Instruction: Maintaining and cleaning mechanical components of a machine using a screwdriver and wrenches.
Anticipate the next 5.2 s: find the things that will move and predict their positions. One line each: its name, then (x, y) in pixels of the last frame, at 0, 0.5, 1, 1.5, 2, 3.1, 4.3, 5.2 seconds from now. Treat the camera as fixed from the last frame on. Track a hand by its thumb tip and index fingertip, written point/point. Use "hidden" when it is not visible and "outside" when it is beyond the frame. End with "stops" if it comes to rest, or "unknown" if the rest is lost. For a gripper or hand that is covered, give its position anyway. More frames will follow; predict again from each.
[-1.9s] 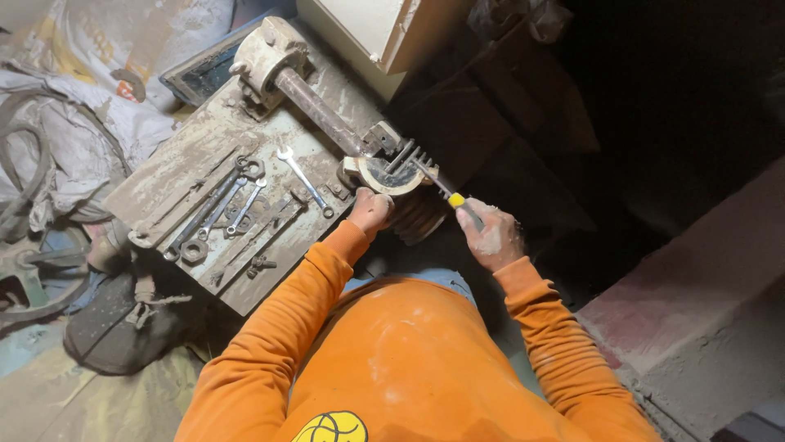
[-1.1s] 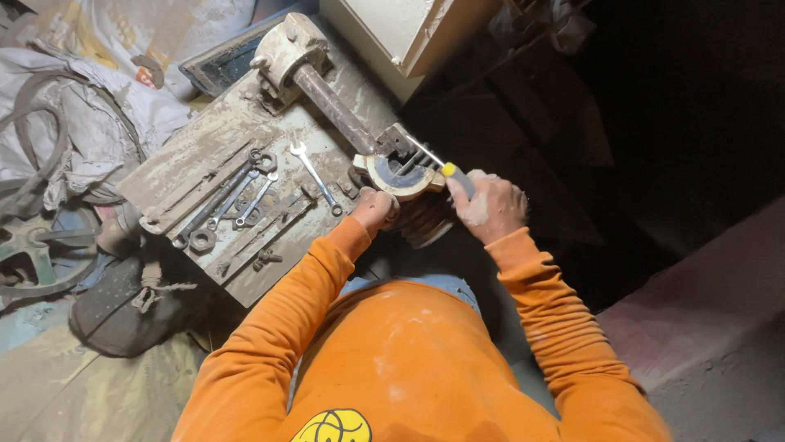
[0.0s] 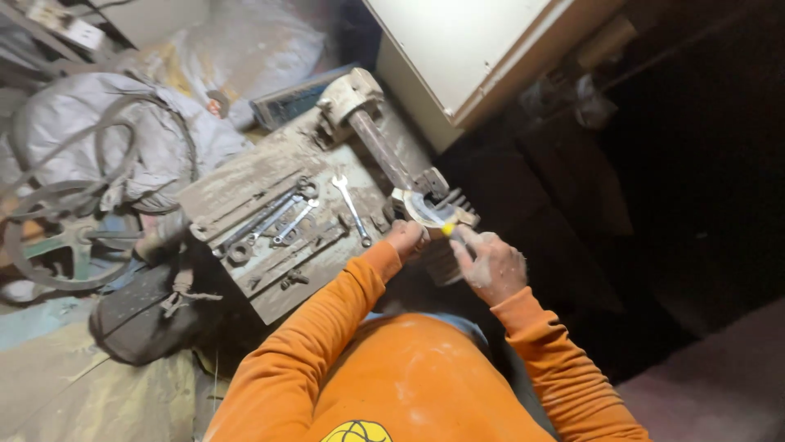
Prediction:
screwdriver with yellow and grey handle: (448, 228) (503, 245) (477, 237) (500, 277) (470, 253) (500, 277) (501, 243) (490, 259)
left hand: (420, 227)/(421, 240) (421, 228)/(423, 241) (420, 227)/(427, 235) (421, 226)/(419, 230) (422, 228)/(415, 228) (422, 228)/(415, 227) (417, 227)/(410, 227) (421, 216)/(419, 231)
right hand: (458, 241)/(460, 227) (497, 257)/(504, 255) (468, 259)/(484, 240) (489, 289)/(506, 278) (465, 270)/(482, 247) (508, 300)/(502, 274) (504, 248)/(512, 249) (496, 272)/(503, 262)

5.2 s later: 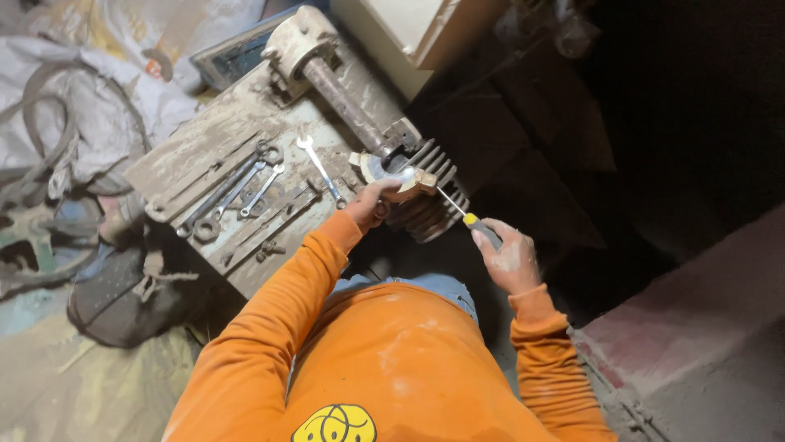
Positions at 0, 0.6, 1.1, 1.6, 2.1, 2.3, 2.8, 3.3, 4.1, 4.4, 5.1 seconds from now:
cream half-round metal bearing cap: (392, 180) (349, 230) (280, 274) (264, 290) (245, 292) (241, 268) (245, 267) (257, 297) (268, 290) (276, 289) (275, 283)
left hand: (395, 178)/(394, 195) (336, 224)/(353, 244) (301, 294)/(292, 283) (286, 310)/(257, 267) (215, 313)/(258, 283) (219, 280)/(249, 288) (222, 282)/(257, 284) (266, 311)/(275, 259) (296, 315)/(276, 260) (302, 316)/(283, 261) (297, 308)/(288, 256)
right hand: (476, 233)/(483, 221) (463, 236)/(472, 221) (457, 229)/(468, 215) (454, 233)/(466, 212) (456, 234)/(469, 214) (456, 233)/(470, 213) (455, 237)/(471, 222) (458, 239)/(468, 219) (459, 237)/(468, 220) (459, 236)/(471, 222) (459, 234)/(469, 212)

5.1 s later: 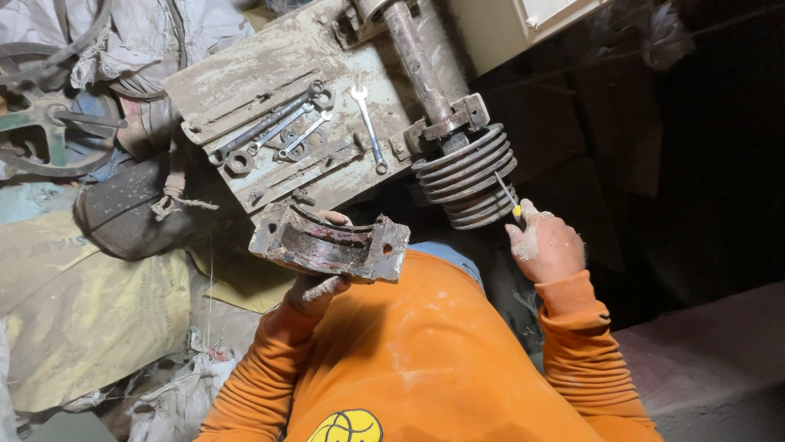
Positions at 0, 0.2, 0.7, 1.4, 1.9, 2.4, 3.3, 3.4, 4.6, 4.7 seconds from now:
screwdriver with yellow and grey handle: (518, 211) (543, 178) (485, 145) (468, 123) (467, 142) (479, 170) (465, 133) (452, 143) (429, 163) (424, 153)
cream half-round metal bearing cap: (329, 244) (316, 236) (257, 154) (270, 151) (272, 158) stops
left hand: (352, 276)/(341, 215) (345, 245)/(330, 199) (278, 176)/(233, 163) (283, 180)/(262, 142) (350, 178)/(319, 140) (377, 181)/(368, 187) (336, 212)/(331, 217) (338, 214)/(332, 218) (274, 250)/(269, 259) (279, 258)/(273, 263)
right hand: (513, 225)/(526, 205) (535, 203)/(548, 182) (489, 162)/(497, 137) (469, 145)/(474, 136) (465, 166)/(465, 152) (483, 186)/(492, 167) (470, 138)/(472, 126) (459, 147)/(463, 136) (437, 172)/(441, 157) (434, 174)/(436, 159)

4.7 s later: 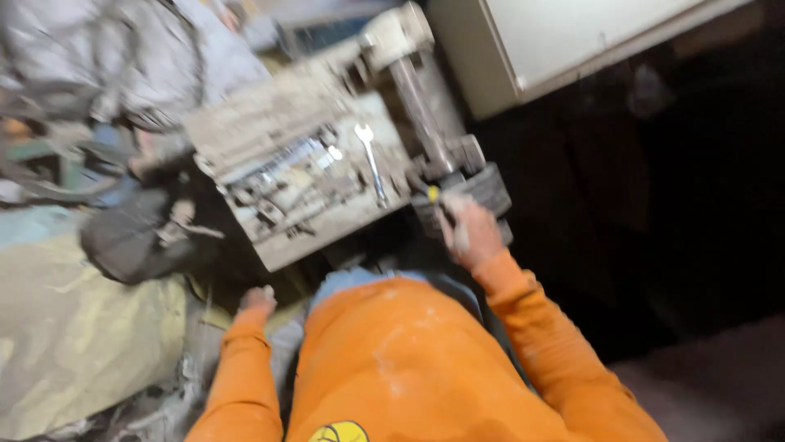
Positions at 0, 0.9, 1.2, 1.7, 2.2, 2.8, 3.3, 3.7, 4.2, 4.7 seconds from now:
screwdriver with yellow and grey handle: (433, 194) (423, 170) (419, 212) (425, 191) (451, 182) hidden hidden hidden (444, 148) hidden
left hand: (276, 286)/(268, 291) (269, 322)/(267, 323) (277, 310)/(274, 314) (262, 297)/(262, 297) (258, 296)/(257, 297) (252, 288)/(248, 288) (254, 308)/(251, 310) (248, 296)/(246, 298) (255, 289)/(254, 292) (257, 291)/(256, 293)
right hand: (441, 213)/(444, 199) (426, 183)/(421, 174) (429, 222)/(426, 207) (429, 208)/(426, 195) (458, 187)/(458, 178) (444, 163)/(441, 153) (430, 164)/(435, 148) (430, 162)/(435, 147) (428, 163)/(433, 156) (420, 168)/(420, 158)

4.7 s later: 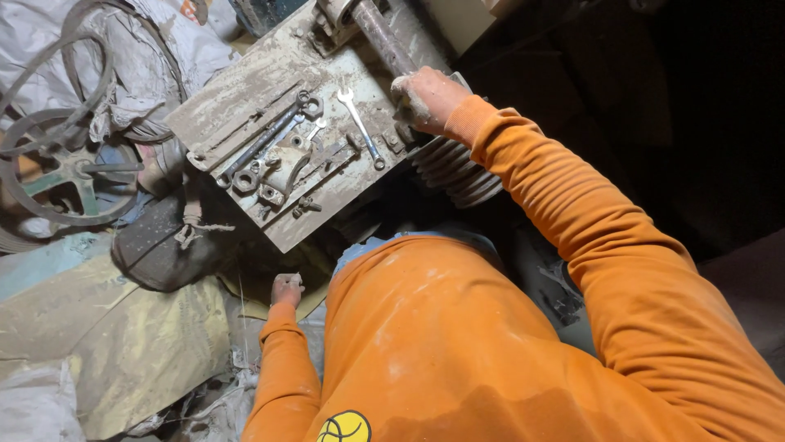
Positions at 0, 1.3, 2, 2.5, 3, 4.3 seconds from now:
screwdriver with yellow and grey handle: hidden (485, 67) (505, 138) (485, 93) (428, 144) (368, 92)
left hand: (297, 274)/(297, 276) (302, 277)/(303, 281) (306, 274)/(306, 276) (302, 279)/(302, 283) (385, 199)/(394, 205) (373, 106)/(367, 110)
right hand: (406, 109)/(403, 98) (506, 75)/(504, 64) (510, 169)/(497, 144) (507, 96)/(510, 86) (448, 166)/(450, 146) (468, 125)/(498, 84)

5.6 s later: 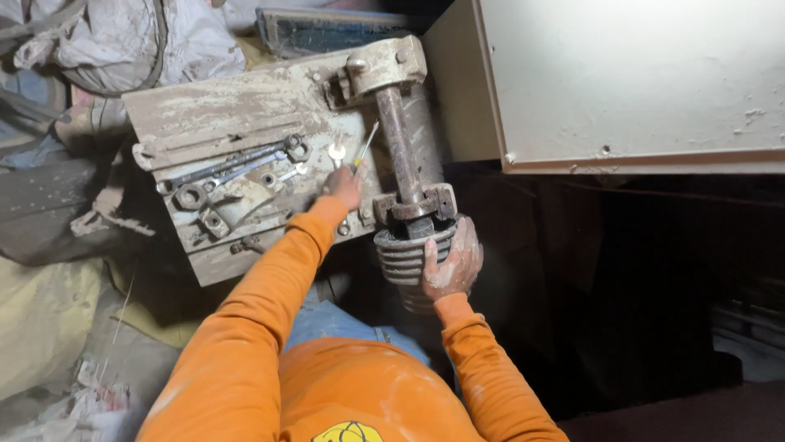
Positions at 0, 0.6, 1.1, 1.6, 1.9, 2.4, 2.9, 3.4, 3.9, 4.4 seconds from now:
screwdriver with yellow and grey handle: (357, 163) (291, 243) (185, 300) (285, 256) (355, 273) (372, 246) (384, 260) (388, 275) (381, 274) (376, 273)
left hand: (363, 175)/(355, 187) (285, 244)/(298, 249) (172, 295)/(199, 309) (283, 265)/(294, 265) (357, 282)/(362, 283) (299, 237)/(275, 201) (255, 214)/(271, 178) (243, 217)/(253, 176) (242, 249)/(212, 189) (114, 280)/(61, 265)
right hand: (430, 243)/(463, 221) (433, 244)/(466, 223) (434, 245)/(466, 228) (402, 284)/(420, 259) (347, 309)/(354, 281) (368, 263)/(375, 242) (372, 265)/(381, 264) (370, 290)/(386, 275) (370, 292)/(382, 275) (367, 293)/(379, 274)

